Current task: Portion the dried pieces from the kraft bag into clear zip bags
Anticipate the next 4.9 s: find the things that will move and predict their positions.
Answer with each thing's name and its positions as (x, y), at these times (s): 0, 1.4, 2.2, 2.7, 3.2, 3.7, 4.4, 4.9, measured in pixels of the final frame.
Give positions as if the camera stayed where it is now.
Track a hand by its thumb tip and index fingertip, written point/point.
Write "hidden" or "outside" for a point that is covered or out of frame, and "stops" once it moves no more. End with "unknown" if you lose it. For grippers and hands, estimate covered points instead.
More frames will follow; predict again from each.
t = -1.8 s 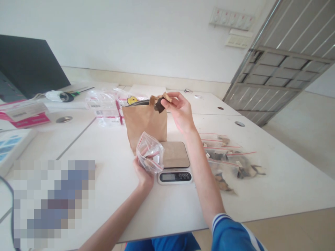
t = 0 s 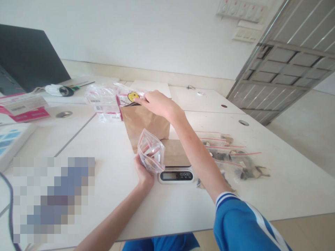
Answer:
handful of dried brown pieces: hidden (148, 155) (150, 151) (156, 117) (153, 91) (149, 100) hidden hidden
left hand: (142, 152)/(150, 145) (141, 152)/(146, 153) (141, 149)/(145, 148) (142, 149)/(147, 141) (142, 148)/(147, 141) (142, 151)/(146, 141) (138, 151)/(146, 147) (138, 151)/(147, 151)
right hand: (134, 98)/(145, 108) (153, 167)/(148, 161) (151, 154)/(144, 157) (153, 117)/(152, 113) (152, 91)/(146, 85) (147, 101)/(146, 106) (152, 159)/(150, 164) (152, 168)/(155, 171)

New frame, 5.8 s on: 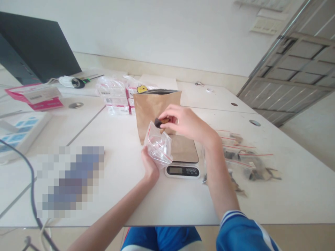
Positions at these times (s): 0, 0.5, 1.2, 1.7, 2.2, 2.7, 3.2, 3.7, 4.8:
clear zip bag with red seal: (158, 145) (160, 144) (167, 146) (140, 168) stops
clear zip bag with red seal: (230, 181) (230, 181) (230, 181) (230, 181) (226, 181) (231, 187) (162, 180) (161, 184) (151, 164)
handful of dried brown pieces: (161, 123) (160, 85) hidden hidden hidden hidden hidden hidden hidden
left hand: (148, 143)/(154, 139) (149, 144)/(156, 142) (153, 143)/(157, 144) (144, 156)/(147, 151) (157, 170)/(157, 153) (161, 173)/(159, 163) (161, 179)/(163, 168) (165, 168)/(162, 184) (143, 147)/(159, 144)
right hand: (162, 124)/(158, 124) (158, 88)/(154, 85) (167, 103)/(159, 101) (190, 146)/(185, 144) (230, 165)/(228, 163) (230, 171)/(229, 173) (164, 185)/(159, 173) (162, 176)/(169, 187) (173, 137)/(179, 150)

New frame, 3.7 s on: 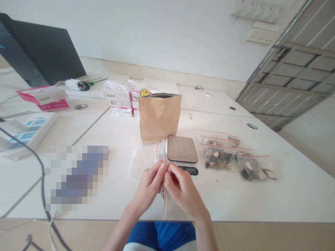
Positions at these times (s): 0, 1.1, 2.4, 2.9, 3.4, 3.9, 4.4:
clear zip bag with red seal: (164, 178) (156, 158) (153, 149) stops
handful of dried brown pieces: hidden hidden (157, 149) (154, 148) (161, 123) (177, 79) (169, 95)
left hand: (167, 164)/(163, 180) (147, 145)/(161, 143) (144, 141)/(154, 139) (144, 142)/(151, 142) (144, 140)/(153, 138) stops
right hand: (164, 172)/(170, 182) (175, 136)/(180, 147) (156, 156)/(152, 149) (155, 154)/(152, 153) (158, 122)/(156, 121) (178, 75)/(175, 71) (166, 93)/(160, 94)

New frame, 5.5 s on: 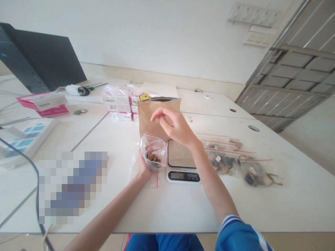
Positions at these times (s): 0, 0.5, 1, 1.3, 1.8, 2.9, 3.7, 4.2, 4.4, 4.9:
clear zip bag with red seal: (153, 152) (154, 149) (155, 146) (157, 145) (159, 144) (155, 147) (157, 140) (156, 143) stops
handful of dried brown pieces: (153, 157) (152, 156) (157, 143) (164, 139) (159, 145) (154, 151) (161, 138) (165, 138) (165, 132) (161, 83)
right hand: (159, 121)/(148, 123) (155, 161)/(150, 157) (157, 150)/(155, 147) (164, 144)/(159, 144) (165, 152)/(153, 148) (157, 165)/(148, 154) (160, 145)/(157, 140) (162, 143)/(160, 140) (162, 136)/(162, 131) (158, 81)/(154, 76)

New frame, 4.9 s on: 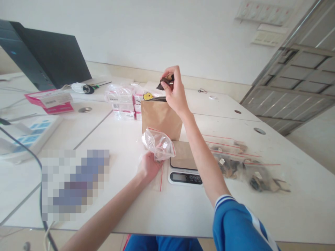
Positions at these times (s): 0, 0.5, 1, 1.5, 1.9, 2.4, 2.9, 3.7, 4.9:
clear zip bag with red seal: (158, 144) (158, 145) (159, 145) (161, 147) (165, 145) (166, 139) (165, 141) (150, 160) (152, 170)
handful of dried brown pieces: (165, 82) (161, 95) hidden hidden hidden hidden hidden hidden hidden
small dried brown pieces: hidden hidden hidden (161, 152) (168, 150) (169, 144) (174, 147) (164, 152) (185, 133)
left hand: (156, 150)/(161, 143) (156, 150)/(161, 144) (157, 151)/(161, 143) (158, 150)/(163, 144) (160, 153)/(166, 145) (170, 158)/(170, 143) (164, 159)/(162, 159) (139, 167)/(135, 162) (163, 184)/(164, 160)
right hand: (163, 80)/(159, 75) (159, 97)/(155, 95) (163, 99)/(158, 100) (160, 99)/(159, 99) (170, 114)/(166, 118) (170, 155)/(164, 148) (167, 167)/(161, 162) (161, 160)/(162, 157) (183, 137)/(182, 136)

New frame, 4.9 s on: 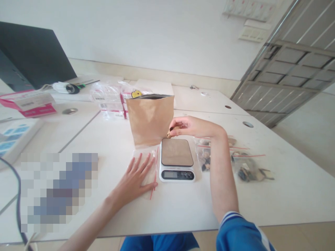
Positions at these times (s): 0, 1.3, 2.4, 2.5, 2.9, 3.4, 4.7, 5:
clear zip bag with red seal: (142, 169) (144, 162) (143, 167) (138, 171) stops
small dried brown pieces: (172, 130) (148, 118) (175, 101) (179, 99) (182, 95) (172, 84) hidden hidden
left hand: (155, 183)/(155, 158) (125, 145)/(124, 149) (134, 148)/(133, 147) (134, 150)/(132, 146) (149, 161)/(152, 154) (150, 155)/(152, 145) (149, 167)/(149, 166) (152, 171)/(151, 160)
right hand: (170, 135)/(170, 133) (139, 118)/(142, 119) (166, 99)/(167, 94) (171, 95)/(173, 93) (176, 93)/(177, 94) (166, 84)/(164, 83) (186, 111)/(178, 114) (209, 147)/(207, 146)

